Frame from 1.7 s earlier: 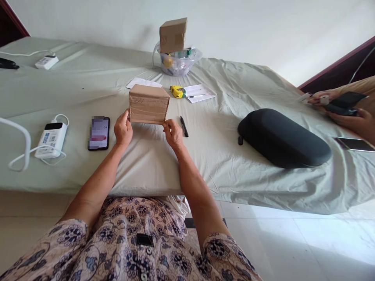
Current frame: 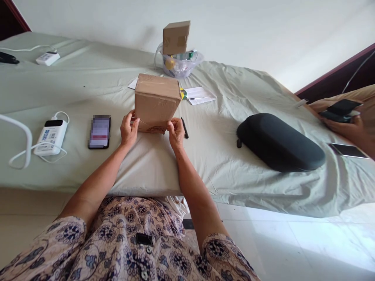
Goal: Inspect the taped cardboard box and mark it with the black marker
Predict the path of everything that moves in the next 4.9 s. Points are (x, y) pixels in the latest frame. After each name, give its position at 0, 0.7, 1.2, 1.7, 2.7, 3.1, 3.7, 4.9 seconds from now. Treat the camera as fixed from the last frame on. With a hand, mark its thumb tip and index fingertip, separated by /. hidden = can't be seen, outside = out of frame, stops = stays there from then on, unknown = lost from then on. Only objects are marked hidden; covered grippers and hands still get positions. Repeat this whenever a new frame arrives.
taped cardboard box with black scribbles: (156, 104) (155, 103) (155, 97) (155, 99) (153, 105) (150, 110) (151, 109) (146, 107)
left hand: (138, 118)/(135, 112) (140, 130)/(136, 128) (142, 122)/(136, 124) (141, 121)/(136, 118) (140, 120)/(135, 118) (145, 124)/(133, 109) (143, 132)/(136, 126) (151, 128)/(126, 105)
right hand: (168, 121)/(169, 123) (158, 128)/(165, 131) (161, 124)/(167, 126) (163, 123)/(168, 128) (162, 124)/(167, 127) (157, 130)/(164, 128) (157, 134)/(162, 133) (150, 137)/(149, 133)

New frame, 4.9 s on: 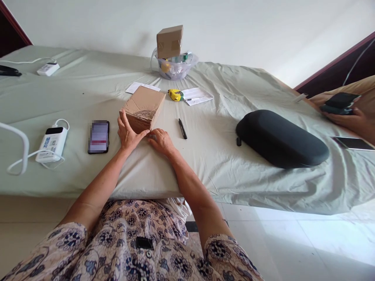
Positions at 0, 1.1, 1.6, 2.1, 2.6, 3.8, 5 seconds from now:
taped cardboard box with black scribbles: (144, 110) (152, 114) (152, 116) (152, 118) (149, 119) (154, 112) (155, 111)
black marker: (182, 129) hidden hidden hidden hidden hidden (195, 118)
left hand: (149, 131)/(123, 110) (144, 128)/(125, 106) (131, 123)/(125, 105) (139, 129)/(131, 117) (140, 124)/(129, 115) (135, 122)/(129, 111) (148, 129)/(135, 110)
right hand: (149, 140)/(148, 135) (163, 126)/(170, 118) (178, 119)/(177, 126) (173, 120)/(175, 130) (169, 121)/(172, 129) (177, 118)/(175, 126) (186, 121)/(193, 115)

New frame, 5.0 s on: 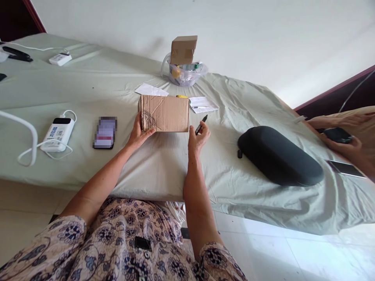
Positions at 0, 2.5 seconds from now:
black marker: (201, 125) (192, 129)
right hand: (192, 127)/(199, 122) (188, 127)/(188, 118)

